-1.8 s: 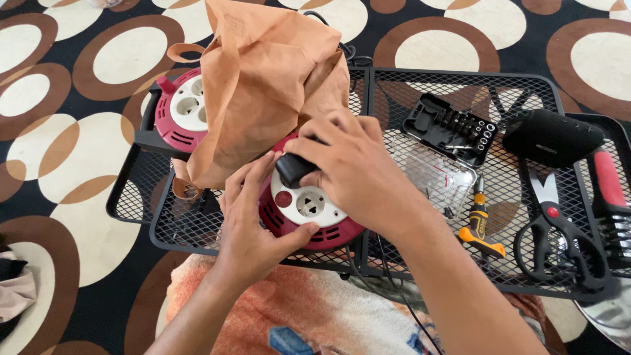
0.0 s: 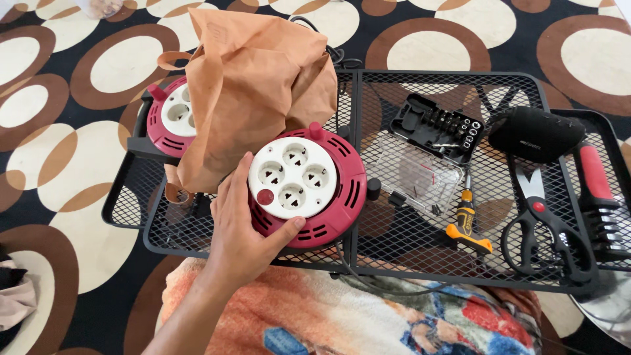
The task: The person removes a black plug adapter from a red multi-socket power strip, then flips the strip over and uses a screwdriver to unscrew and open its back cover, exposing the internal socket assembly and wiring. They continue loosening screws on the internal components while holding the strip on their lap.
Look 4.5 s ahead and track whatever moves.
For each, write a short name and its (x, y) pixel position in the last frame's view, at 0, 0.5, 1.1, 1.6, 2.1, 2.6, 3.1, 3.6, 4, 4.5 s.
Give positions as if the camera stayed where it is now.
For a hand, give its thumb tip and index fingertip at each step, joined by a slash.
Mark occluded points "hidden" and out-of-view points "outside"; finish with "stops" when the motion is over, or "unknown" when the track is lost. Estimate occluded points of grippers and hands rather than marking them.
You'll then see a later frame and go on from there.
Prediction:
red cable reel housing: (308, 189) (307, 189) (308, 189) (310, 190) (310, 188) (311, 188) (308, 189) (307, 189) (295, 189) (307, 190)
round white socket plate: (293, 177) (291, 177) (294, 176) (299, 177) (298, 175) (299, 176) (297, 177) (297, 178) (323, 181) (360, 285)
left hand: (300, 223)/(244, 156) (301, 225)/(237, 154) (304, 225)/(243, 157) (305, 224)/(254, 155) (299, 215)/(251, 157) (309, 228)/(254, 156) (305, 255)/(246, 163) (305, 257)/(251, 166) (304, 256)/(238, 166) (308, 312)/(323, 275)

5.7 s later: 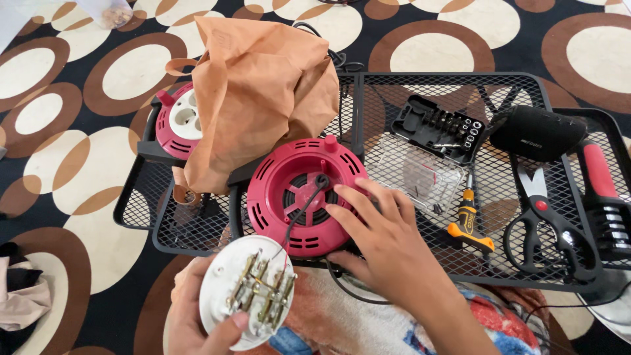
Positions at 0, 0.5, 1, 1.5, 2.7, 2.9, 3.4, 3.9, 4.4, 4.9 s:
red cable reel housing: (307, 198) (310, 225) (306, 222) (304, 218) (302, 238) (302, 238) (305, 231) stops
round white socket plate: (247, 292) (216, 248) (229, 184) (224, 191) (224, 191) (225, 191) (233, 190) (220, 189) (216, 202) (279, 192)
left hand: (244, 312)/(223, 256) (188, 246)/(197, 212) (188, 176)/(209, 156) (229, 231)/(225, 203) (226, 222)/(228, 201) (227, 222)/(228, 200) (235, 216)/(233, 196) (231, 234)/(214, 182) (170, 208)/(188, 175) (229, 177)/(263, 161)
right hand: (332, 259)/(333, 208) (284, 300)/(303, 253) (320, 306)/(340, 302) (339, 288)/(383, 260) (351, 215)/(350, 196) (353, 212)/(352, 195) (359, 203)/(355, 183) (355, 204)/(356, 183) (359, 202)/(358, 182) (364, 216)/(367, 199)

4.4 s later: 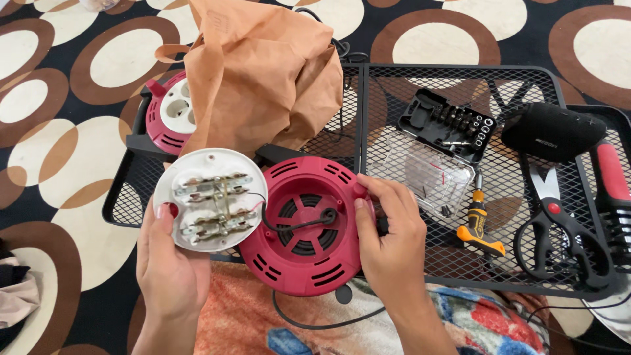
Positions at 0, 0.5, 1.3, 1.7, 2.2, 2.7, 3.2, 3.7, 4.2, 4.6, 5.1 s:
round white socket plate: (211, 199) (278, 189) (283, 189) (283, 185) (279, 179) (290, 172) (294, 172) (299, 176) (292, 172) (294, 181) (293, 189)
left hand: (162, 206)/(181, 170) (225, 173)/(261, 156) (238, 179)/(265, 152) (231, 173)/(260, 158) (216, 183)/(248, 163) (286, 211)/(258, 148) (284, 212)/(260, 151) (285, 216)/(274, 183) (280, 214)/(268, 178) (274, 220)/(266, 172) (275, 224)/(270, 173)
right hand: (363, 201)/(362, 180) (368, 216)/(371, 198) (312, 299)/(320, 283) (308, 285)/(319, 267) (303, 218)/(308, 205) (303, 218)/(308, 206) (316, 220)/(322, 204) (321, 229)/(323, 213) (323, 232)/(340, 206) (326, 224)/(351, 195) (330, 216)/(339, 195)

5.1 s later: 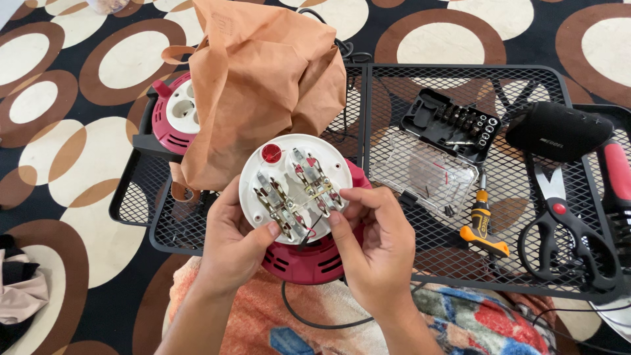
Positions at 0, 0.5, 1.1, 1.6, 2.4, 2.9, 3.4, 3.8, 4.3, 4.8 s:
orange and black T-handle screwdriver: (480, 218) (480, 218) (480, 218) (480, 218) (481, 213) (502, 246) (368, 282) (364, 264) (366, 265) (367, 282)
left hand: (278, 223)/(274, 172) (284, 230)/(278, 177) (279, 224)/(276, 172) (288, 235)/(284, 183) (258, 196)/(263, 170) (259, 204)/(264, 170) (283, 216)/(267, 172) (279, 207)/(273, 183) (279, 208)/(279, 179) (274, 204)/(277, 184)
right hand: (332, 216)/(342, 195) (339, 209)/(342, 195) (338, 214)/(343, 200) (339, 210)/(344, 196) (450, 244)/(477, 207) (500, 274)/(519, 269) (378, 307)/(387, 300) (379, 286)/(384, 276) (384, 288)/(387, 279) (379, 309)/(388, 300)

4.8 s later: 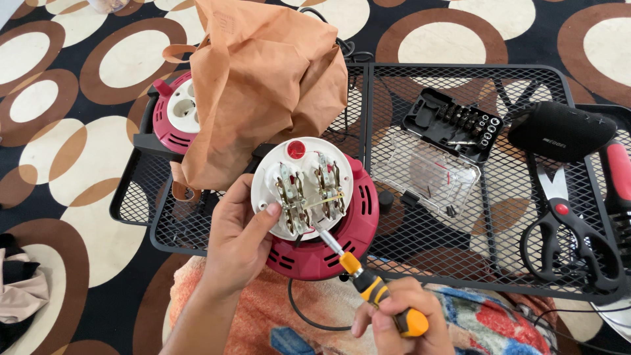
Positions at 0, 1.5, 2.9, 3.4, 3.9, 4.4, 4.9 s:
round white socket plate: (302, 188) (300, 191) (287, 187) (289, 187) (292, 187) (299, 174) (290, 161)
orange and black T-handle screwdriver: (368, 282) (363, 270) (361, 154) (352, 153) (355, 152) (360, 154) (346, 150)
left hand: (275, 203)/(278, 184) (274, 209)/(279, 186) (294, 207)/(275, 173) (301, 210)/(281, 172) (304, 210)/(292, 174) (311, 193)/(300, 148) (298, 180)/(286, 141)
right hand: (380, 309)/(389, 300) (373, 295)/(380, 288) (355, 178)/(357, 163) (349, 182)/(352, 166) (351, 182)/(355, 165) (356, 180)/(359, 164) (343, 176)/(344, 160)

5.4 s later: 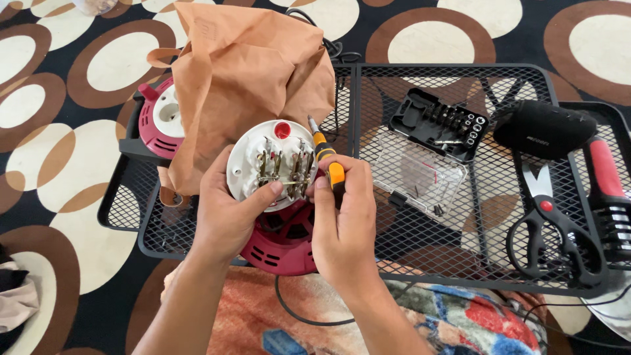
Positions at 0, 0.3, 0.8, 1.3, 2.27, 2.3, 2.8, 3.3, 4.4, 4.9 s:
round white socket plate: (272, 166) (272, 166) (272, 168) (265, 168) (262, 164) (263, 164) (263, 169) (276, 180) stops
orange and black T-handle screwdriver: (325, 155) (325, 154) (326, 154) (322, 155) (312, 208) (314, 211) (318, 236) (359, 244) (350, 242) (354, 240)
left hand: (282, 184)/(269, 152) (279, 183)/(267, 153) (279, 185)/(269, 155) (266, 184)/(254, 148) (252, 174)/(245, 144) (252, 174)/(245, 144) (240, 178)/(243, 139) (254, 171)/(263, 156) (264, 172)/(281, 162) (255, 169)/(271, 155)
right hand: (323, 178)/(323, 167) (322, 178)/(322, 167) (324, 177)/(323, 166) (318, 180)/(317, 169) (311, 236)/(326, 236) (313, 239)/(328, 237) (322, 258)/(339, 246) (368, 256)/(391, 251) (355, 255)/(376, 251) (359, 251)/(378, 248)

